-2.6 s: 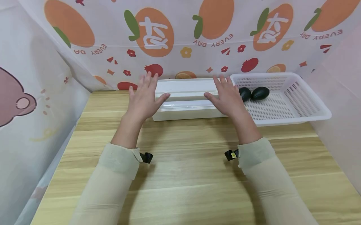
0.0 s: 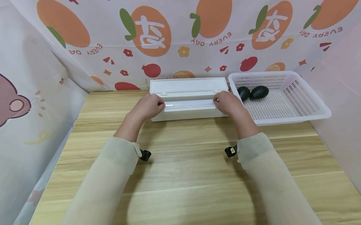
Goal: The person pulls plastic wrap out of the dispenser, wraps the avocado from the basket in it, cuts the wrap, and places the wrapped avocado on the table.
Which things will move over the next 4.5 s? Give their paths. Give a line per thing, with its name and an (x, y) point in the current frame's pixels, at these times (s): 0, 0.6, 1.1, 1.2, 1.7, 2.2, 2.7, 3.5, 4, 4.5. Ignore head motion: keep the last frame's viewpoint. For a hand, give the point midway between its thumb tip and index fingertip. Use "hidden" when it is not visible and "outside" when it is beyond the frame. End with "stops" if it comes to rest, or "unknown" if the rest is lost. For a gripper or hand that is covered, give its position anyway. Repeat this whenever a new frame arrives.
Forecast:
left hand: (155, 107) (158, 106) (159, 105) (159, 105) (160, 105) (161, 107) (162, 106) (157, 98) (158, 96) (156, 95)
right hand: (205, 102) (204, 100) (203, 101) (203, 100) (196, 102) (195, 102) (195, 101) (197, 97) (202, 98) (206, 98)

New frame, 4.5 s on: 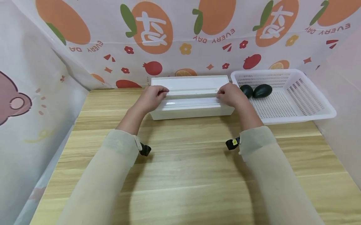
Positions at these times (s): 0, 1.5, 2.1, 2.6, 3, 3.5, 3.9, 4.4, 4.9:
clear plastic wrap sheet: (192, 99) (191, 95) (192, 90) (192, 87) (192, 84) (191, 80) (191, 77) (191, 73) (191, 67)
left hand: (158, 93) (153, 84) (151, 74) (150, 66) (148, 59) (145, 52) (143, 45) (140, 35) (138, 21)
right hand: (208, 97) (210, 80) (212, 72) (213, 65) (214, 58) (215, 53) (217, 47) (218, 39) (221, 26)

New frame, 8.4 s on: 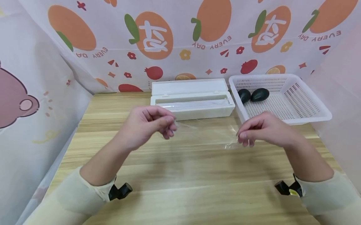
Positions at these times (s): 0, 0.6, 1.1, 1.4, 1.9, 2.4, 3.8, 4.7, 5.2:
clear plastic wrap sheet: (202, 127) (198, 141) (196, 143) stops
left hand: (165, 122) (169, 159) (164, 168) (163, 171) (162, 170) (161, 176) stops
right hand: (231, 139) (211, 166) (207, 171) (207, 169) (207, 166) (208, 163) (252, 79) (238, 90) (235, 95)

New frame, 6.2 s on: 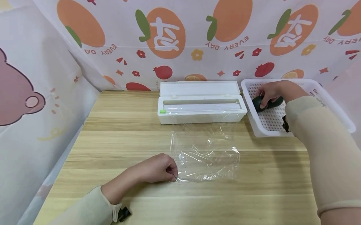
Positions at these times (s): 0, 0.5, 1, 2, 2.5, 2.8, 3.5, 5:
dark green avocado: (259, 103) (264, 101) (267, 99) (257, 103) (236, 117) (226, 126) (209, 145) (205, 153)
right hand: (249, 102) (252, 99) (257, 97) (249, 102) (227, 117) (217, 125) (201, 144) (197, 152)

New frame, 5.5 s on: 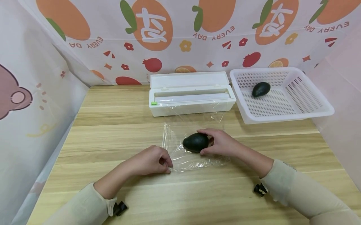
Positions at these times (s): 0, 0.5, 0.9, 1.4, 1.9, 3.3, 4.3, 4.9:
clear plastic wrap sheet: (193, 142) (194, 142) (194, 142) (194, 141) (194, 133) (196, 130) stops
left hand: (160, 172) (160, 172) (161, 172) (163, 167) (167, 147) (179, 139) (183, 140) (184, 138)
right hand: (189, 142) (189, 141) (190, 141) (189, 143) (189, 142) (186, 141) (196, 141) (197, 145)

